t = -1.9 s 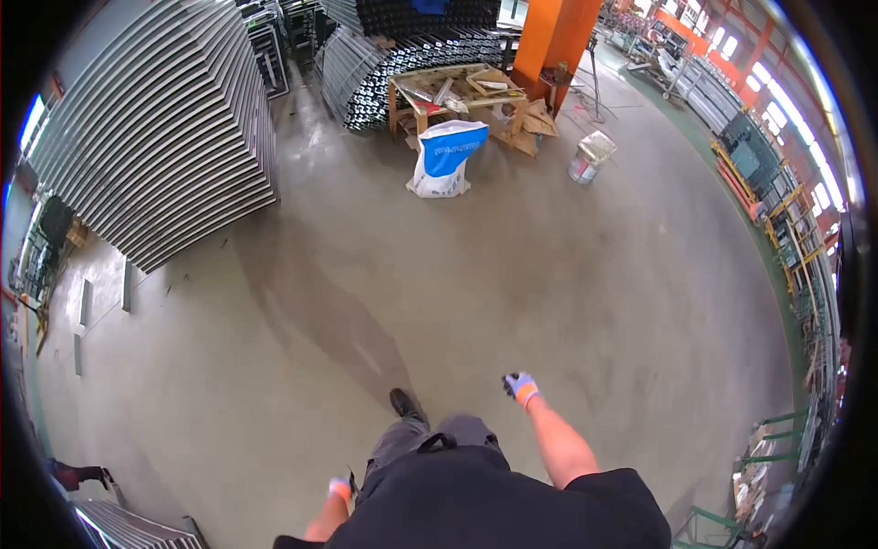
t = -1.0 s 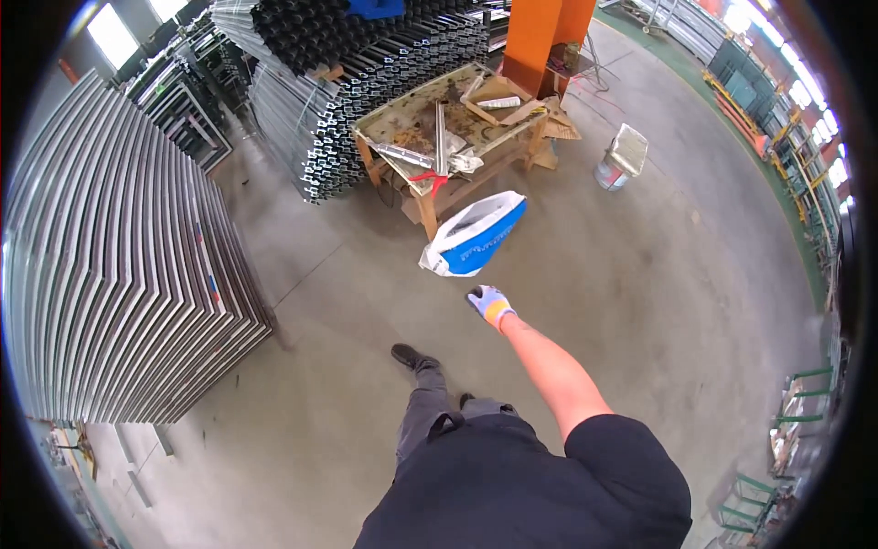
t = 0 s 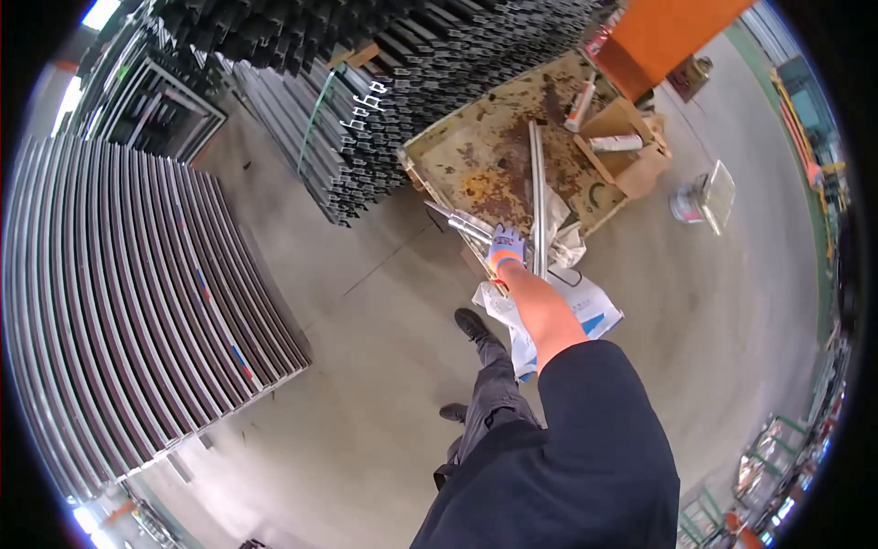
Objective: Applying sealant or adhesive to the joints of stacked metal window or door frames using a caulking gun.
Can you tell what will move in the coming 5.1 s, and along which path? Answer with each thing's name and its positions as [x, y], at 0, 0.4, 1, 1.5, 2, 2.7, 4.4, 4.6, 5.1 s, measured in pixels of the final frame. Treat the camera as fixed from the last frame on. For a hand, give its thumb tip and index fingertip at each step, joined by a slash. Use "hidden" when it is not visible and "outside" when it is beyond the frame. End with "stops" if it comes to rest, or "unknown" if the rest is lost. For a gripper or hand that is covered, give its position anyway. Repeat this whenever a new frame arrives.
metal caulking gun with red handle and white sealant cartridge: [483, 235] [492, 239] [423, 326] [360, 483] [351, 548] outside outside outside outside
left hand: [390, 514]/[393, 511] [422, 513]/[424, 510] [472, 503]/[475, 501] [397, 533]/[386, 529] outside outside outside outside outside
right hand: [490, 251]/[502, 225] [490, 258]/[501, 238] [432, 349]/[431, 323] [369, 490]/[353, 482] [349, 545]/[347, 542] outside outside outside outside

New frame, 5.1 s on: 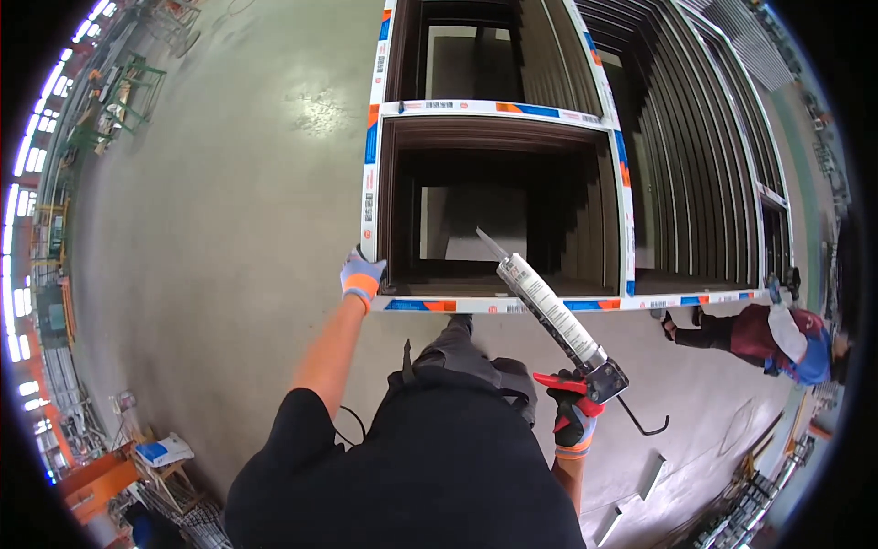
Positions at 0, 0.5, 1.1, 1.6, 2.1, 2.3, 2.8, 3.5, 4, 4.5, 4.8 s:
metal caulking gun with red handle and white sealant cartridge: [567, 329] [566, 288] [559, 294] [564, 295] [552, 262] [545, 250] [554, 233] [496, 246] [483, 250] stops
left hand: [383, 261]/[364, 249] [374, 272]/[356, 266] [366, 274]/[344, 268] [364, 271]/[345, 265] [371, 268]/[349, 262] [366, 268]/[343, 265] [360, 200]/[347, 198] [361, 192]/[348, 191] [369, 166]/[361, 180] stops
right hand: [570, 404]/[581, 367] [588, 359]/[590, 325] [586, 356]/[580, 337] [585, 365]/[584, 334] [592, 322]/[582, 303] [596, 307]/[587, 298] [620, 274]/[596, 265] [562, 255]/[544, 259] [548, 252]/[534, 260] [543, 251]/[537, 264] [548, 259]/[531, 258]

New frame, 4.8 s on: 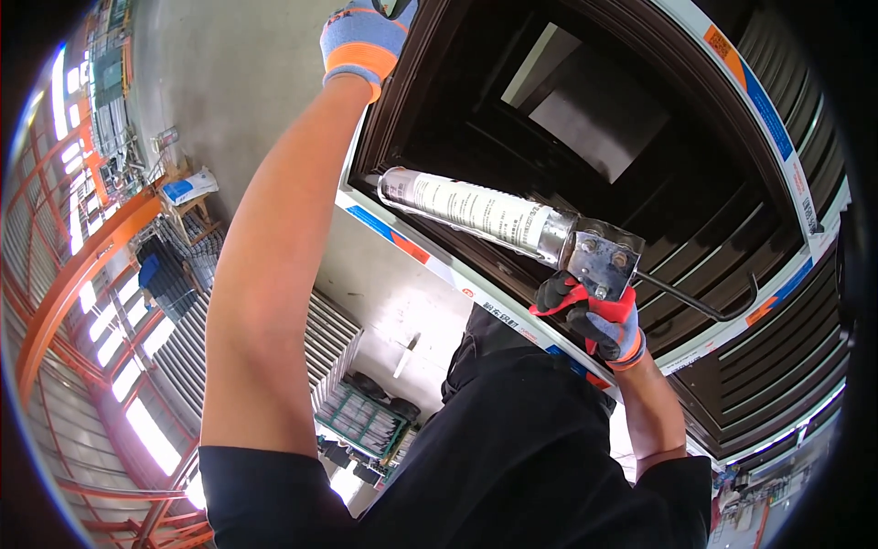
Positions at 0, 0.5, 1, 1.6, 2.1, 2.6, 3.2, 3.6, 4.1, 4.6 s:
metal caulking gun with red handle and white sealant cartridge: [517, 222] [516, 217] [520, 222] [550, 212] [516, 192] [517, 185] [515, 189] [514, 193] [533, 203] [618, 191]
left hand: outside/[402, 4] outside/[406, 3] outside/[405, 3] [402, 1]/[371, 4] [401, 6]/[374, 12] [404, 1]/[374, 13] outside/[382, 6] outside/[401, 4] [407, 1]/[374, 2] outside
right hand: [569, 320]/[560, 288] [571, 311]/[558, 298] [586, 321]/[569, 287] [602, 318]/[590, 280] [581, 279]/[564, 270] [573, 271]/[562, 248] [571, 275]/[561, 257] [577, 273]/[568, 263] [585, 307]/[562, 266] [551, 325]/[564, 293]

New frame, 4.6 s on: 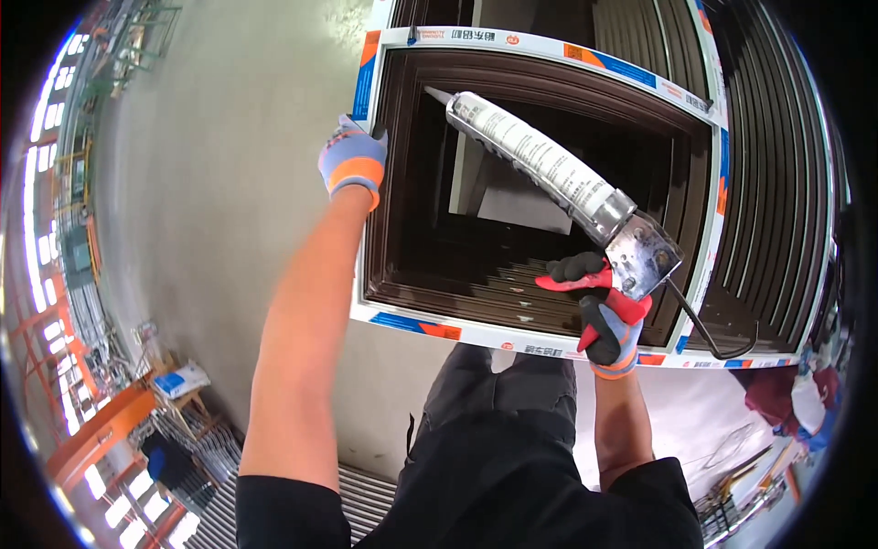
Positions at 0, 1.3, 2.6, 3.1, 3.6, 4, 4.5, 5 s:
metal caulking gun with red handle and white sealant cartridge: [569, 185] [487, 159] [502, 160] [490, 210] [468, 208] [461, 195] stops
left hand: [382, 126]/[352, 130] [385, 124]/[362, 134] [383, 128]/[357, 135] [374, 122]/[344, 131] [363, 118]/[335, 131] stops
right hand: [585, 311]/[579, 280] [488, 270]/[483, 240] [500, 277]/[505, 253] [519, 303]/[522, 262] [540, 264]/[530, 233] [530, 254]/[519, 217] [525, 239]/[512, 209] [524, 245]/[515, 215]

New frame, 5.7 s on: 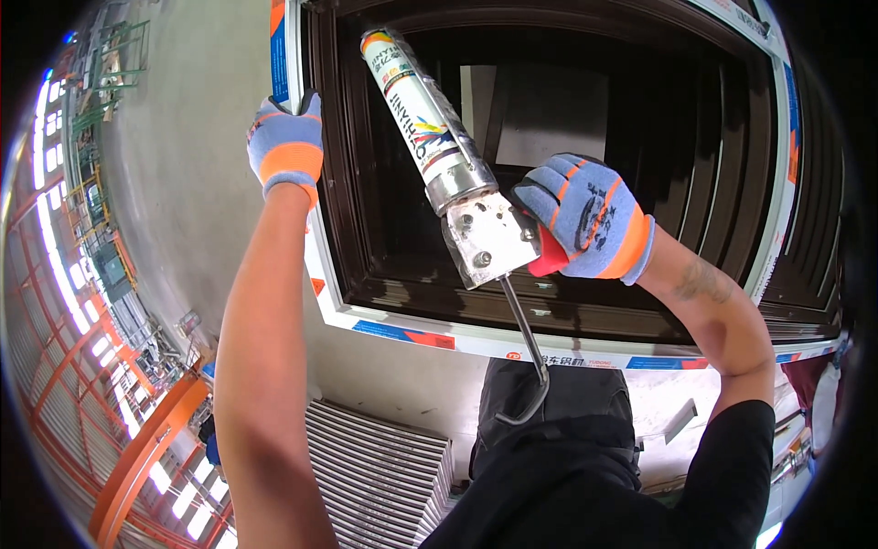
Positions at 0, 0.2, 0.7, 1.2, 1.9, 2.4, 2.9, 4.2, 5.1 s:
metal caulking gun with red handle and white sealant cartridge: [440, 154] [436, 152] [523, 174] [635, 276] [556, 299] [499, 248] [506, 314] [591, 265] [590, 271]
left hand: [314, 92]/[289, 116] [318, 92]/[293, 115] [331, 93]/[304, 107] [329, 88]/[291, 77] [529, 432]/[540, 344] [433, 364]/[440, 339] [383, 420]/[442, 320] [480, 328]/[518, 293] [490, 345]/[517, 309]
right hand: [535, 250]/[520, 191] [533, 252]/[516, 191] [566, 320]/[572, 249] [604, 389]/[611, 363] [494, 392]/[550, 333] [594, 302]/[641, 229] [581, 319]/[600, 273] [627, 302]/[671, 278] [625, 299]/[669, 270]

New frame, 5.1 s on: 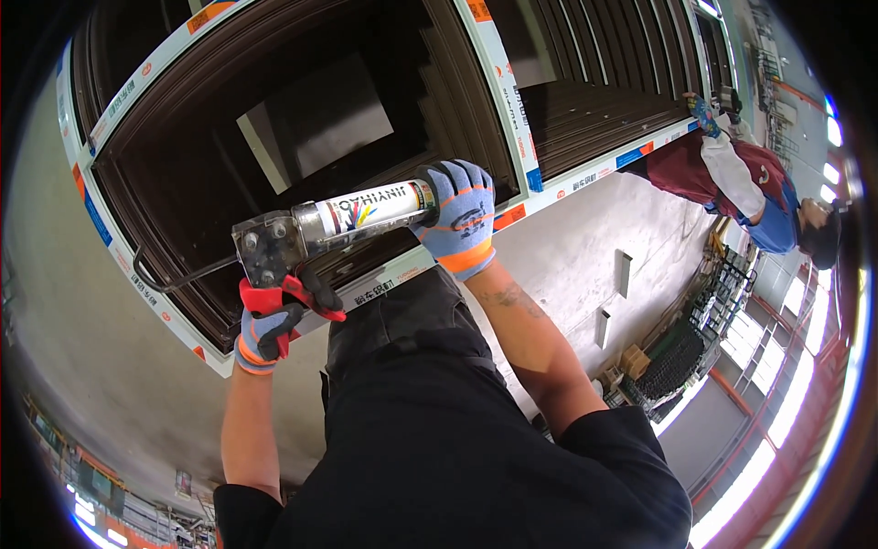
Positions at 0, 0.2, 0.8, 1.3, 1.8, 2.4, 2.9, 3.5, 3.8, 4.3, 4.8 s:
metal caulking gun with red handle and white sealant cartridge: [346, 218] [346, 224] [341, 226] [319, 229] [338, 217] [345, 212] [341, 218] [337, 218] [337, 213] [296, 213] [326, 146]
left hand: [296, 315]/[309, 280] [301, 320]/[312, 286] [302, 333]/[308, 295] [267, 314]/[284, 276] [276, 284]/[301, 250] [286, 277]/[304, 243] [284, 283]/[300, 261] [290, 291]/[299, 270] [287, 292]/[301, 275] [319, 346]/[310, 281] [388, 252]/[352, 202]
right hand: [412, 216]/[423, 171] [415, 215]/[420, 172] [411, 220]/[413, 173] [392, 231]/[382, 183] [407, 231]/[402, 182] [413, 228]/[411, 180] [409, 230]/[404, 182] [403, 224]/[401, 176] [399, 220]/[397, 175] [366, 164]/[337, 126] [376, 78]/[336, 51]

